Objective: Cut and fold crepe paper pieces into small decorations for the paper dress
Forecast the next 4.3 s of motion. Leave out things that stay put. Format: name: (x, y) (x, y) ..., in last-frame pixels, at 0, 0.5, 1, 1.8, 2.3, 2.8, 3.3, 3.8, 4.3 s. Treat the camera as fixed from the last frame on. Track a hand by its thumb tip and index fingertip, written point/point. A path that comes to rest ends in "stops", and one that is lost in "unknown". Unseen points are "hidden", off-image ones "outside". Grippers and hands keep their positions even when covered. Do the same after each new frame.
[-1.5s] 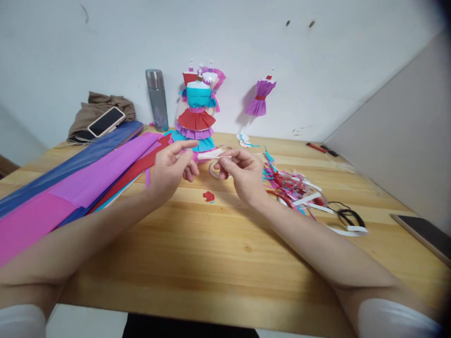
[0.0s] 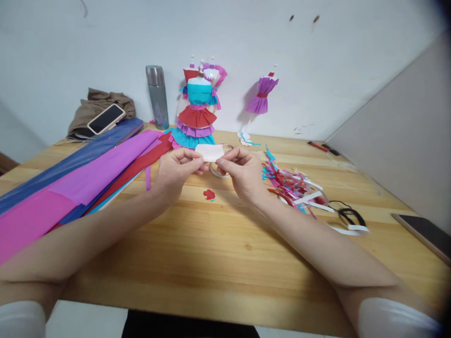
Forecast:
left hand: (208, 157)/(200, 159) (207, 159)/(200, 155) (206, 157)/(203, 154) (204, 158)/(197, 159) (204, 159)/(199, 159) (201, 160)/(202, 156) stops
right hand: (214, 159)/(224, 163) (213, 160)/(222, 160) (216, 159)/(214, 156) (215, 160)/(219, 162) (214, 161)/(220, 163) (214, 162)/(212, 158) (216, 161)/(212, 158) (216, 161)/(213, 159) (214, 162)/(213, 163)

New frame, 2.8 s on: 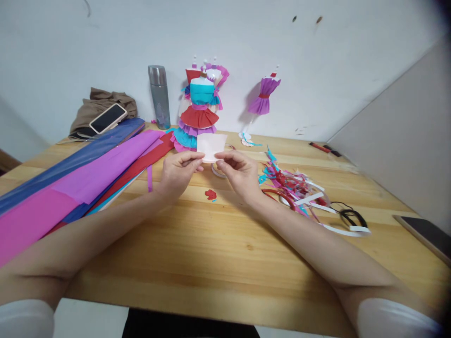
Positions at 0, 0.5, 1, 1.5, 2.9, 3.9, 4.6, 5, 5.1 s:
small white crepe paper piece: (211, 147) (211, 147) (210, 149) (208, 155) (211, 155) (208, 155) stops
right hand: (216, 162)/(214, 158) (217, 161)/(214, 158) (218, 161)/(214, 159) (216, 162)/(214, 163) (213, 166)/(219, 168) (215, 164)/(211, 161) (214, 164)/(214, 164) (213, 163)/(217, 167) (213, 162)/(218, 166)

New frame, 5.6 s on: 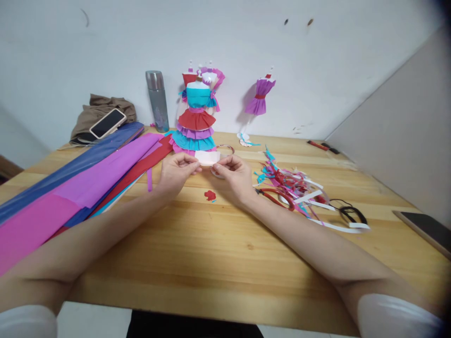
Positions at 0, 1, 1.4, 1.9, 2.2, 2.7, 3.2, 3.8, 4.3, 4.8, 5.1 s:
small white crepe paper piece: (207, 158) (213, 165) (210, 166) (209, 168) (209, 170) (199, 160) (206, 165) (209, 173) (203, 171) (204, 170) (207, 161)
left hand: (202, 162)/(197, 163) (204, 167)/(202, 163) (209, 164)/(209, 167) (211, 166)/(208, 174) (212, 166)/(209, 174) (198, 156)/(204, 160) (210, 164)/(208, 171) (206, 162)/(204, 163) (204, 164)/(203, 167) (203, 165)/(203, 169) (205, 161)/(203, 162)
right hand: (212, 165)/(219, 166) (214, 159)/(219, 168) (211, 161)/(219, 171) (210, 162)/(219, 174) (211, 161)/(218, 170) (203, 177)/(209, 163) (216, 160)/(220, 156) (215, 159)/(218, 162) (213, 162)/(212, 159) (211, 162)/(218, 166) (212, 161)/(219, 163)

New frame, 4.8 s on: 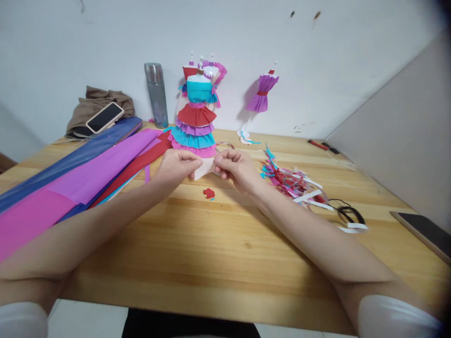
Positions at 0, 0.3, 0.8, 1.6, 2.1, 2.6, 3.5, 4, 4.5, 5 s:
small white crepe paper piece: (204, 167) (206, 158) (207, 153) (206, 152) (206, 152) (206, 155) (207, 151) (206, 152) (206, 153) (207, 158)
left hand: (202, 162)/(203, 166) (205, 158)/(203, 159) (204, 157)/(200, 158) (202, 159)/(195, 158) (201, 158)/(199, 154) (200, 158)/(200, 157) stops

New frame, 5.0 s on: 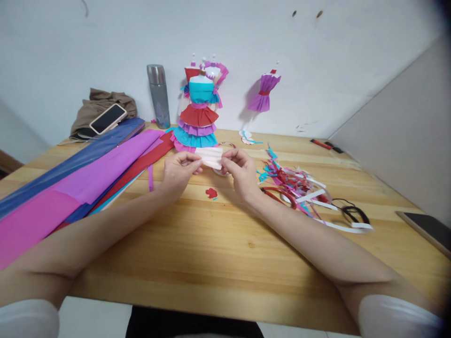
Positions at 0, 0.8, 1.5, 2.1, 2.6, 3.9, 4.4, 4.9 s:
small white crepe paper piece: (210, 158) (206, 170) (208, 179) (207, 180) (206, 179) (208, 162) (218, 156) (207, 169)
left hand: (204, 160)/(200, 160) (206, 150)/(204, 165) (218, 166)/(210, 170) (213, 165)/(205, 170) (210, 159)/(203, 165) (213, 168)/(206, 172) (211, 175)/(202, 178) (209, 160)/(197, 170)
right hand: (219, 158)/(223, 159) (213, 161)/(218, 168) (209, 164)/(211, 170) (208, 166)/(213, 170) (205, 169)/(209, 173) (208, 166)/(209, 170) (221, 153)/(223, 160) (210, 163)/(214, 168)

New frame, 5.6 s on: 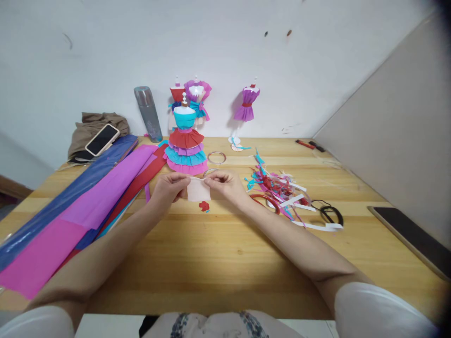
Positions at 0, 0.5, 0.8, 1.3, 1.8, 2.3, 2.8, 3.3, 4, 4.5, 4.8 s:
small white crepe paper piece: (199, 189) (200, 175) (200, 175) (199, 175) (198, 175) (198, 174) (198, 174) (198, 171) (197, 172) stops
left hand: (193, 179)/(191, 183) (197, 179)/(192, 180) (196, 177)/(191, 181) (195, 182)/(190, 182) (193, 181)/(189, 181) (189, 179)/(192, 175) (188, 179)/(191, 178) (193, 177)/(189, 178) (193, 178)/(190, 177) (191, 178)/(190, 174) (188, 178)/(192, 172)

